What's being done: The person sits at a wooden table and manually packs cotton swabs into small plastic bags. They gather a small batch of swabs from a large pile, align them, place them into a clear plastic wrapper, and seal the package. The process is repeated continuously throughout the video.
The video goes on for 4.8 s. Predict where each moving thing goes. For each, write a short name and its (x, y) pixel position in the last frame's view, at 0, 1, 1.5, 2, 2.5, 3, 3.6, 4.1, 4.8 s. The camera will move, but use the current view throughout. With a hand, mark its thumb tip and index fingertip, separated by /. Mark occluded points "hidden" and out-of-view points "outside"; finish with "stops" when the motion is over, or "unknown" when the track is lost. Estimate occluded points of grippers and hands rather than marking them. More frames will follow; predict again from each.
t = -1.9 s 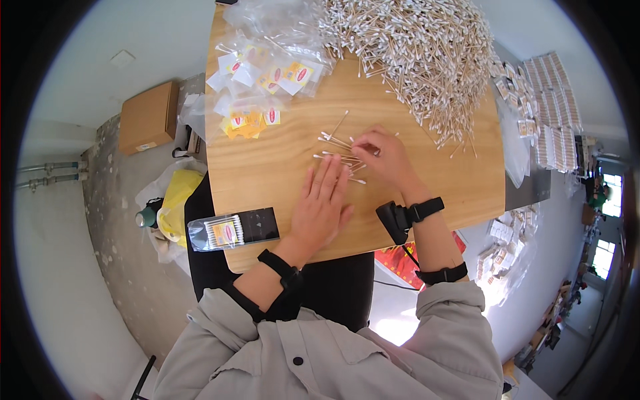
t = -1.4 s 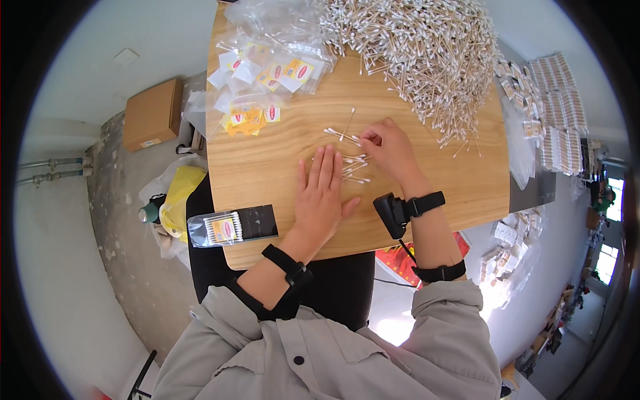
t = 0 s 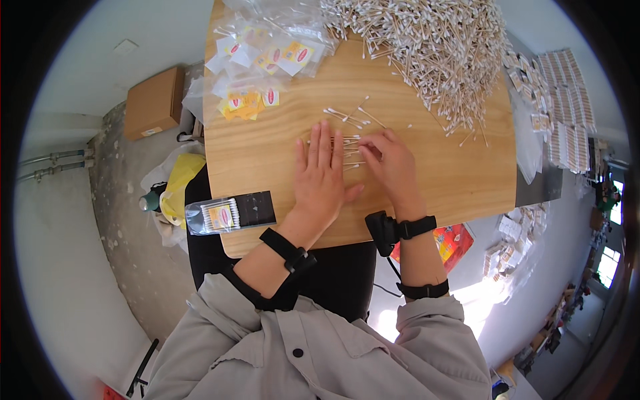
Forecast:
small batch of cotton swabs: (349, 151) (352, 154) (358, 168) (357, 166) (337, 167) (336, 165) (314, 186) (320, 192) (320, 191)
left hand: (359, 186)/(334, 131) (360, 196)/(343, 141) (361, 209)/(351, 156) (353, 208)/(346, 144) (345, 199)/(309, 144) (330, 180)/(311, 126) (326, 221)/(300, 167) (331, 227)/(306, 174) (332, 227)/(306, 174)
right hand: (362, 149)/(362, 143) (393, 143)/(395, 132) (383, 140)/(386, 137) (396, 149)/(384, 132) (383, 153)/(368, 134) (389, 154)/(374, 132) (353, 143)/(349, 124) (377, 104)/(377, 101) (393, 130)/(396, 124)

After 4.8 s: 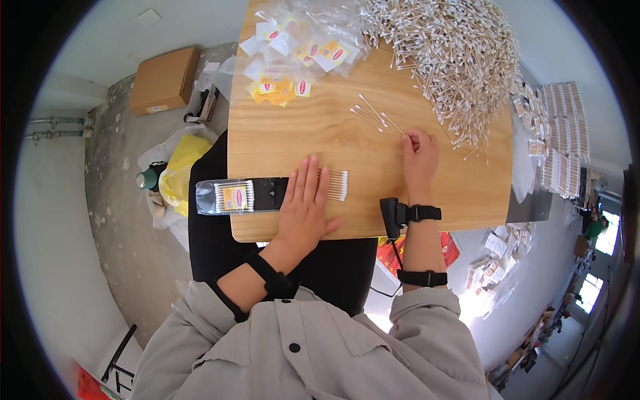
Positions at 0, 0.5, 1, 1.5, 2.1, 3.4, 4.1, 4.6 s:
clear plastic swab bag with yellow label: (225, 197) (225, 197) (225, 197) (225, 197) (225, 197) (241, 192) (230, 191) (230, 191)
small batch of cotton swabs: (334, 185) (334, 184) (316, 187) (296, 189) (293, 188) (279, 190) (284, 188) (293, 189)
left hand: (340, 221)/(324, 167) (341, 219)/(323, 166) (322, 219)/(304, 173) (308, 217)/(284, 174) (313, 227)/(281, 176) (253, 205)/(237, 171) (309, 228)/(284, 179) (311, 227)/(284, 177)
right hand: (406, 138)/(409, 133) (352, 170)/(347, 166) (332, 167)/(326, 151) (308, 168)/(302, 151) (314, 164)/(315, 140) (300, 161)/(300, 143) (297, 162)/(301, 142) (320, 167)/(320, 151)

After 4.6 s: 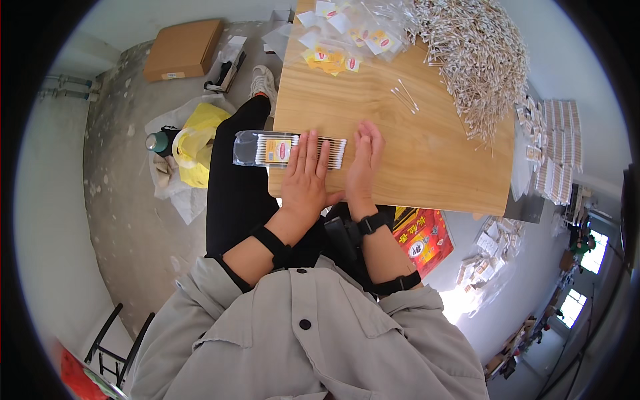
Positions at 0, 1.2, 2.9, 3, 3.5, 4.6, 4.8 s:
clear plastic swab bag with yellow label: (266, 149) (280, 150) (271, 153) stops
flat black loading plate: (332, 153) (332, 153) (301, 147) (301, 146) (301, 147) (306, 149) (315, 149)
small batch of cotton swabs: (331, 153) (318, 153) (318, 154) (318, 154) (311, 153) stops
left hand: (341, 193)/(325, 140) (293, 169)/(277, 119) (254, 134)/(259, 139) stops
right hand: (361, 135)/(360, 122) (343, 128)/(347, 110) (342, 129)/(346, 111) (343, 128)/(346, 111) (337, 129)/(340, 110) (331, 131)/(336, 109) (344, 139)/(342, 123)

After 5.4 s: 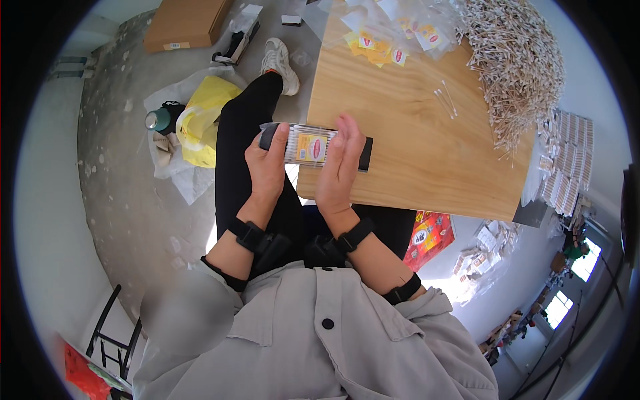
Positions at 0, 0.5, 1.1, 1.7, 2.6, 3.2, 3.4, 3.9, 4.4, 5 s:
flat black loading plate: (364, 154) (361, 153) (351, 151) stops
small batch of cotton swabs: hidden hidden hidden hidden (430, 90) (436, 82) (448, 93) (432, 105) (412, 121) (408, 134)
left hand: (283, 125)/(290, 130) (285, 127)/(290, 131) (302, 154)/(292, 121) (413, 167)/(419, 129) (408, 177)/(419, 142) (402, 180)/(410, 145) unknown
right hand: (337, 139)/(347, 115) (327, 139)/(336, 115) (442, 115)/(459, 106) (469, 110)/(484, 107) (452, 105)/(454, 96) (438, 93)/(446, 91) (459, 94)/(462, 90) (447, 111)/(452, 102) (431, 115)/(434, 108) (423, 114)/(428, 109)

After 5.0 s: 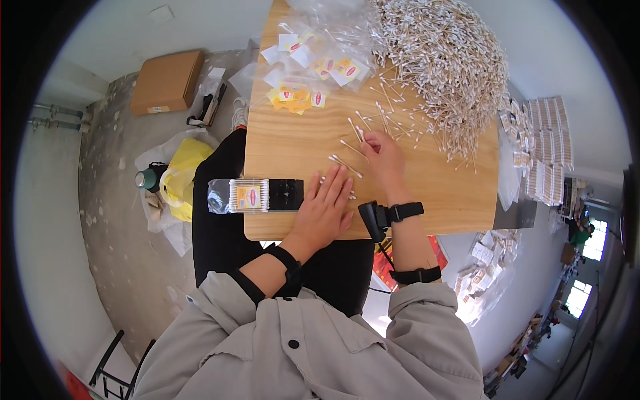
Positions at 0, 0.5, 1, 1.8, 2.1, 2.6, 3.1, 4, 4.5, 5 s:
left hand: (350, 213)/(350, 179) (349, 213)/(349, 177) (349, 214)/(351, 179) (348, 210)/(345, 174) (348, 210)/(344, 173) (351, 209)/(347, 170) (350, 213)/(346, 173) (339, 202)/(319, 155) (334, 193)/(317, 149) (345, 198)/(331, 155)
right hand: (359, 145)/(365, 140) (353, 143)/(354, 136) (358, 153)/(360, 147) (355, 151)/(353, 147) (355, 153)/(349, 146) (377, 132)/(376, 122) (349, 121)/(354, 119) (375, 147)/(366, 141) (366, 154)/(345, 151) (379, 164)/(363, 146)

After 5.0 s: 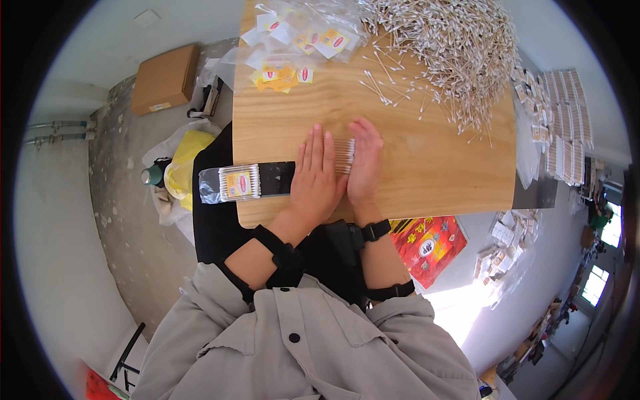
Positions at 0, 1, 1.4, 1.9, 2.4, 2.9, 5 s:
small batch of cotton swabs: (341, 156) (335, 157) (306, 174) (309, 173) (308, 175) (310, 173) (300, 174)
left hand: (345, 178)/(324, 132) (336, 190)/(321, 139) (317, 209)/(292, 157) (323, 209)/(294, 159) (321, 207)/(295, 156) (320, 203)/(295, 154) (316, 212)/(288, 162)
right hand: (378, 138)/(360, 120) (371, 140)/(355, 120) (326, 155)/(322, 137) (327, 148)/(328, 141) (333, 159)/(327, 143) (324, 168)/(324, 152) (325, 156)/(328, 129)

